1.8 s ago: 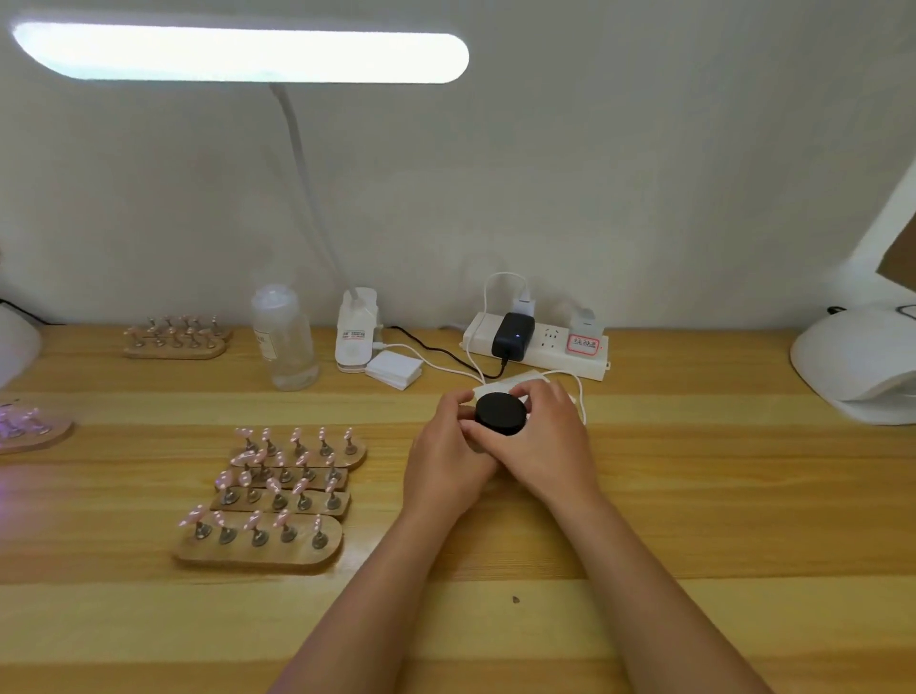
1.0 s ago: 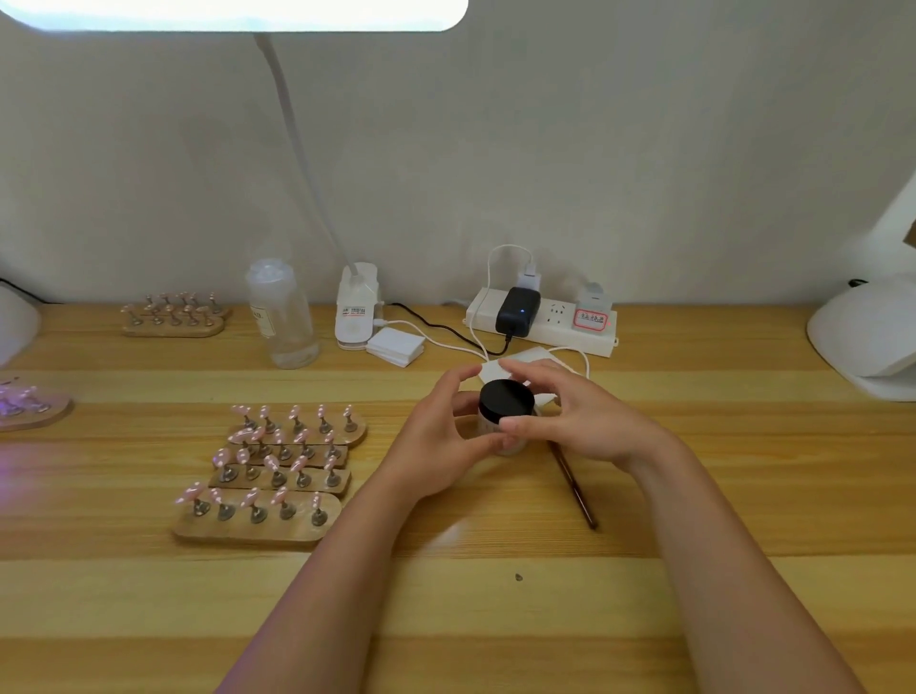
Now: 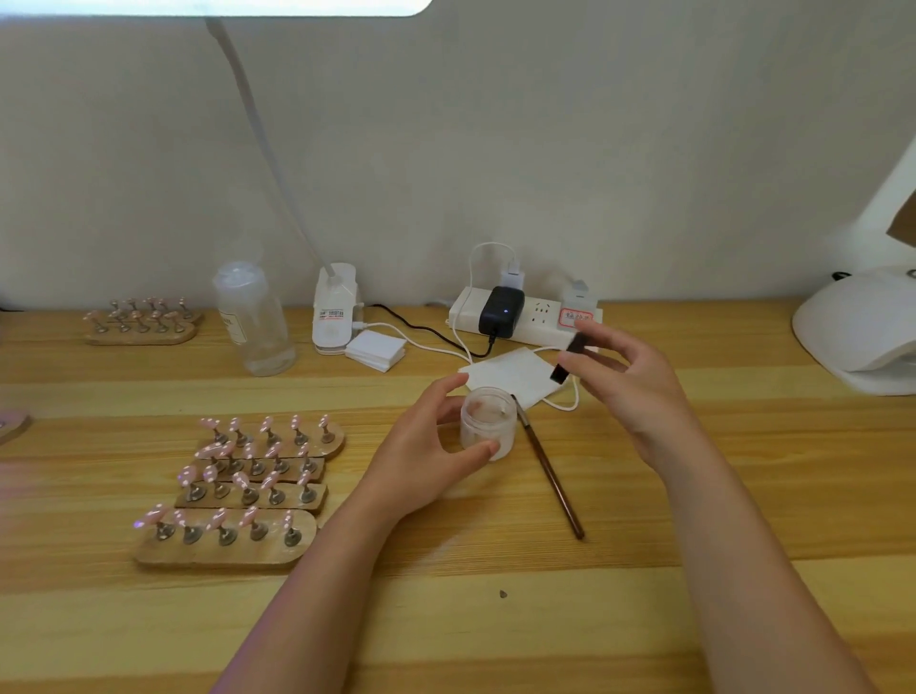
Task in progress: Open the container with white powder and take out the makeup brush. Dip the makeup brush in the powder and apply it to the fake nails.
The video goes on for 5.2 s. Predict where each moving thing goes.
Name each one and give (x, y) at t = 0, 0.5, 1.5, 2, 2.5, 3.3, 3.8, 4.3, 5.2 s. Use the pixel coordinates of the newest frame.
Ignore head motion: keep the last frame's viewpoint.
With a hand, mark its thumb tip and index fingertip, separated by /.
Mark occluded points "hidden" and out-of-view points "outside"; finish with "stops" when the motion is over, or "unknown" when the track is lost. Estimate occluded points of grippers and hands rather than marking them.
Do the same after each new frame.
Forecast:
small frosted jar: (488, 422) (481, 417) (480, 417) (447, 400) (441, 396) stops
black jar lid: (568, 358) (619, 380) stops
brown-handled makeup brush: (548, 468) (548, 468) (548, 468) (548, 468) (548, 468) (564, 410) (618, 376) (528, 337) (458, 328)
wooden tray of fake nails: (225, 539) (225, 539) (225, 539) (229, 547) (447, 553) (489, 488) (490, 484) (490, 475) (486, 469)
pink fake nail on metal stand: (159, 522) (159, 522) (159, 522) (155, 537) (380, 536) (431, 476) (432, 463) (432, 454) (429, 448)
pink fake nail on metal stand: (188, 528) (188, 528) (188, 528) (187, 538) (410, 540) (458, 479) (458, 470) (458, 458) (455, 455)
left hand: (498, 445)/(470, 365) (492, 439)/(470, 364) (84, 549)/(138, 444) (159, 598)/(161, 544) (397, 582)/(382, 536) (456, 506)/(437, 464) (470, 493)/(463, 441) (460, 485)/(451, 440) (434, 454)/(442, 445)
right hand: (555, 349)/(568, 311) (605, 382)/(635, 352) (475, 458)/(486, 393) (437, 420)/(464, 355) (509, 391)/(519, 389) (568, 368)/(543, 371) (606, 314)/(573, 356) (478, 308)/(500, 341) (415, 321)/(456, 347)

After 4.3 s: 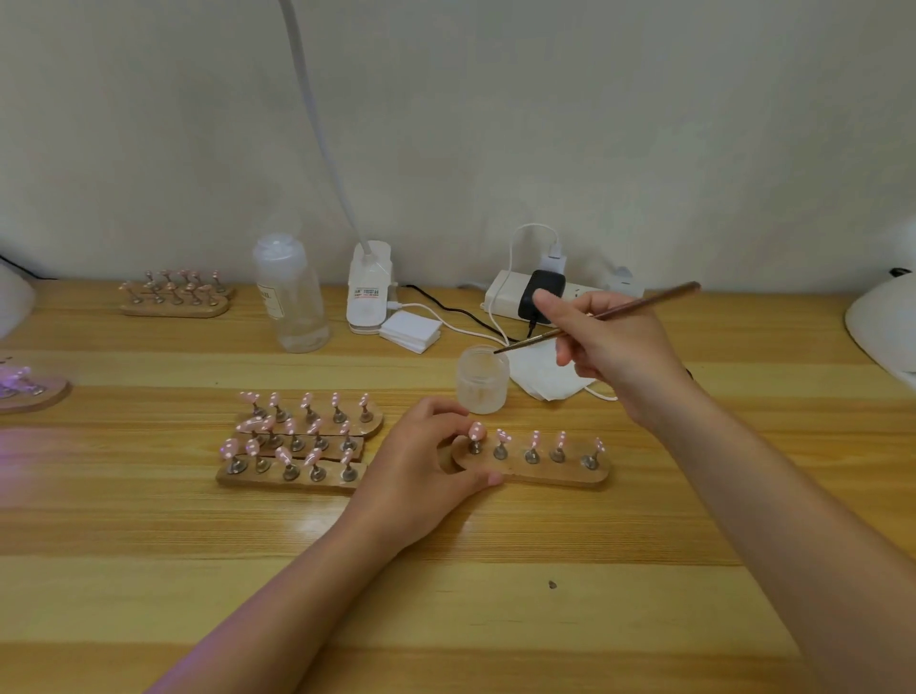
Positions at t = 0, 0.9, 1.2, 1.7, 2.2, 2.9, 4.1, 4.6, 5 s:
brown-handled makeup brush: (598, 318) (514, 308) (563, 304) (583, 308) (629, 336) (615, 493) (597, 491) (595, 492) (620, 491)
left hand: (505, 471)/(496, 425) (477, 439)/(487, 430) stops
right hand: (533, 288)/(554, 324) (461, 300)/(504, 330) (520, 271)/(554, 310) (544, 273)/(572, 312) (601, 273)/(574, 320) (571, 406)/(525, 439) (555, 413)/(511, 446) (555, 408)/(514, 442) (580, 407)/(527, 455)

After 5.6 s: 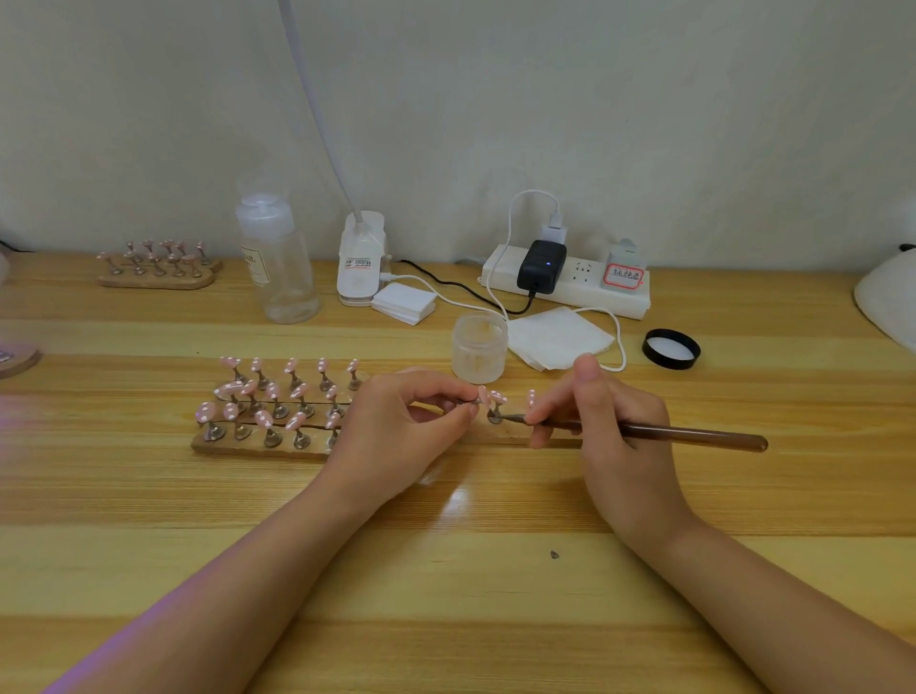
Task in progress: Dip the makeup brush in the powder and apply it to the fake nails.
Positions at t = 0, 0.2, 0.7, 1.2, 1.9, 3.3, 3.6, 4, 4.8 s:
brown-handled makeup brush: (631, 429) (627, 429) (632, 427) (621, 428) (626, 430) (626, 446) (610, 452) (601, 442) (607, 448)
right hand: (579, 357)/(525, 416) (581, 355)/(523, 398) (583, 360)/(525, 416) (571, 365)/(518, 407) (571, 365)/(521, 410) (570, 367)/(526, 411) (546, 379)/(511, 425) (536, 372)/(508, 408) (539, 375)/(509, 420)

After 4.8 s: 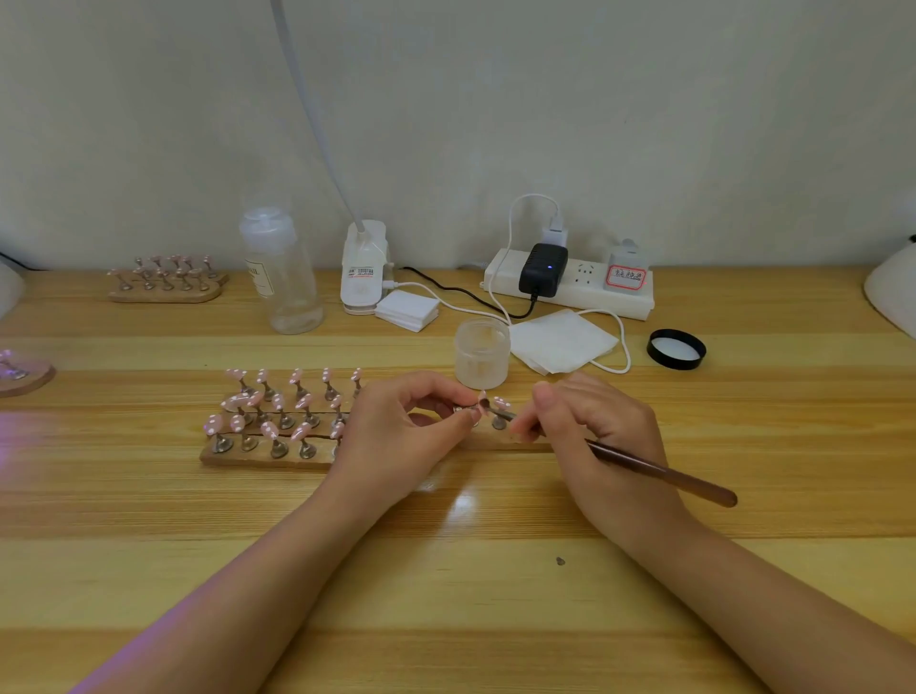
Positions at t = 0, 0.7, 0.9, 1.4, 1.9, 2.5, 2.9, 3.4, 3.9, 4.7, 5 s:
brown-handled makeup brush: (608, 452) (613, 456) (620, 447) (619, 462) (612, 457) (612, 453) (628, 447) (609, 459) (600, 450) (608, 448) (626, 448)
left hand: (483, 411)/(488, 402) (486, 406)/(490, 404) (489, 405)/(491, 404) (490, 404)/(489, 405) (486, 408)/(487, 403) (485, 410)/(486, 405) (490, 406)/(490, 401) (481, 405)/(487, 392) (481, 409)/(498, 399) (475, 406)/(503, 386) (475, 409)/(501, 392)
right hand: (539, 381)/(510, 425) (546, 382)/(515, 436) (563, 370)/(525, 419) (552, 380)/(520, 440) (546, 380)/(510, 429) (547, 379)/(510, 429) (569, 369)/(524, 417) (542, 384)/(506, 430) (528, 381)/(502, 411) (538, 375)/(509, 420) (567, 369)/(525, 417)

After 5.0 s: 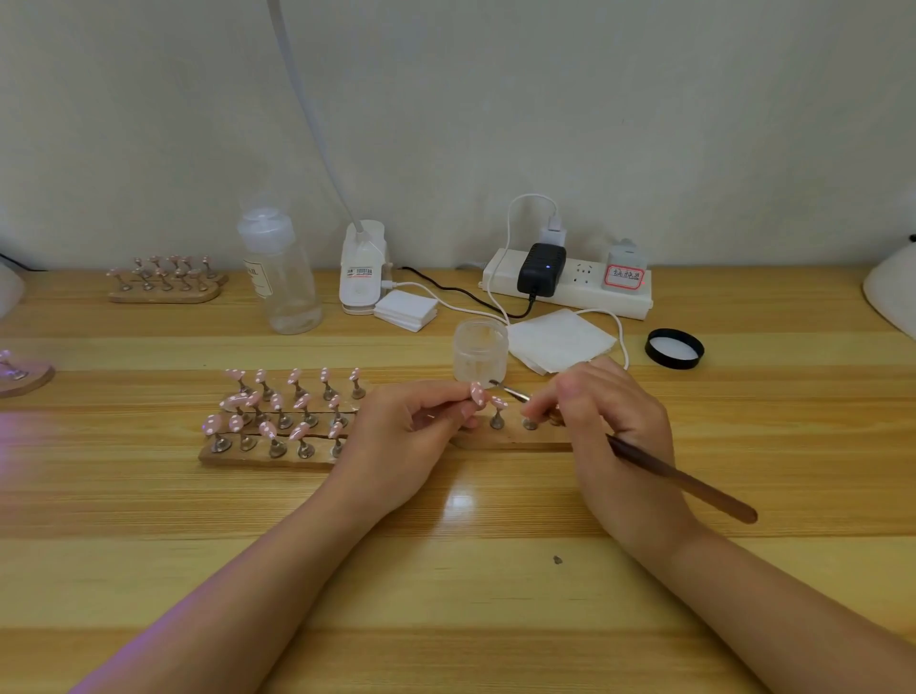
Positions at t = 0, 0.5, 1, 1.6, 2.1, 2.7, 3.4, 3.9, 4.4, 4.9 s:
brown-handled makeup brush: (623, 448) (632, 452) (638, 450) (626, 447) (615, 441) (641, 431) (667, 414) (664, 413) (669, 410) (569, 276)
pink fake nail on metal stand: (477, 395) (477, 394) (477, 394) (468, 386) (468, 387) (472, 404) (467, 412) stops
pink fake nail on metal stand: (497, 414) (497, 414) (497, 414) (497, 414) (497, 414) (497, 414) (497, 414) (504, 412) (463, 366) (461, 377)
left hand: (472, 409)/(499, 391) (475, 404)/(501, 389) (473, 406)/(496, 388) (469, 399)/(481, 385) (472, 399)/(477, 392) (478, 407)/(482, 403) (526, 431)/(509, 403) (521, 421)/(513, 414) (479, 368)/(475, 369) (474, 373)/(472, 379)
right hand: (564, 368)/(522, 416) (568, 370)/(525, 421) (570, 376)/(526, 436) (559, 370)/(518, 429) (555, 371)/(512, 424) (593, 352)/(539, 389) (622, 336)/(568, 376) (619, 337)/(567, 374) (624, 337)/(575, 370) (498, 246)/(529, 294)

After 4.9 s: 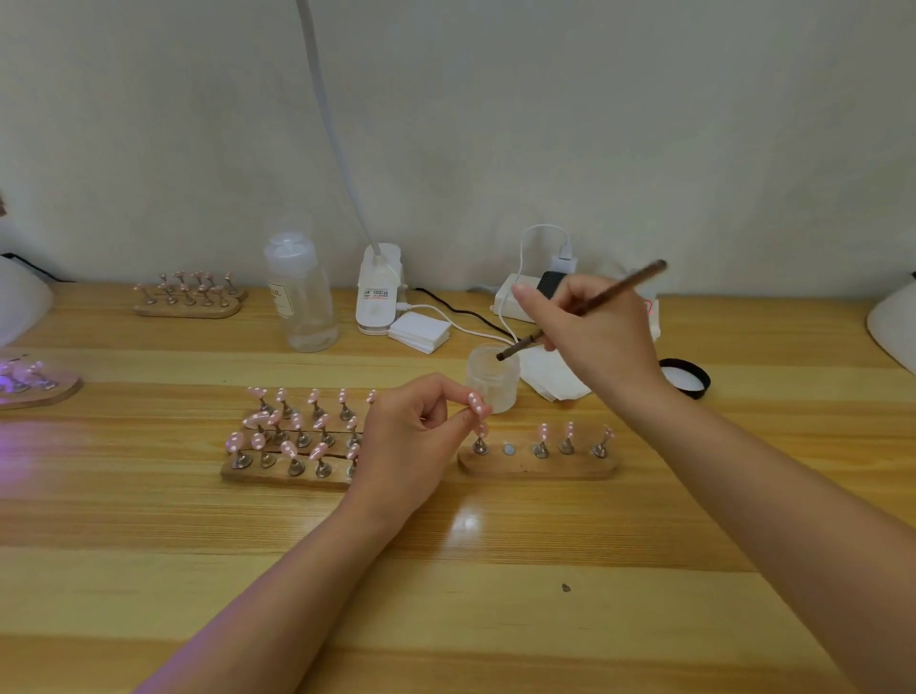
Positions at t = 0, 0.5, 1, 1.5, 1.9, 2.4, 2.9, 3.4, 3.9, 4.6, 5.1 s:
brown-handled makeup brush: (581, 310) (536, 306) (587, 306) (620, 298) (660, 398) (632, 434) (639, 445) (632, 454) (631, 446) (652, 448) (649, 443)
pink fake nail on metal stand: (477, 405) (474, 404) (472, 400) (465, 393) (488, 393) (488, 396) (490, 395) stops
left hand: (488, 401)/(487, 407) (483, 402)/(483, 406) (484, 404)/(482, 404) (479, 397)/(478, 390) (489, 406)/(501, 384) (489, 405)/(499, 375) (486, 407)/(496, 377) (488, 408)/(496, 374) (490, 405)/(503, 378) (493, 405)/(507, 386) (491, 408)/(508, 387)
right hand: (514, 280)/(542, 326) (488, 290)/(513, 326) (549, 282)/(561, 313) (582, 261)/(587, 300) (618, 317)/(562, 359) (560, 363)/(530, 401) (568, 373)/(533, 414) (562, 378)/(528, 420) (561, 372)/(528, 409) (587, 369)/(542, 417) (584, 366)/(540, 418)

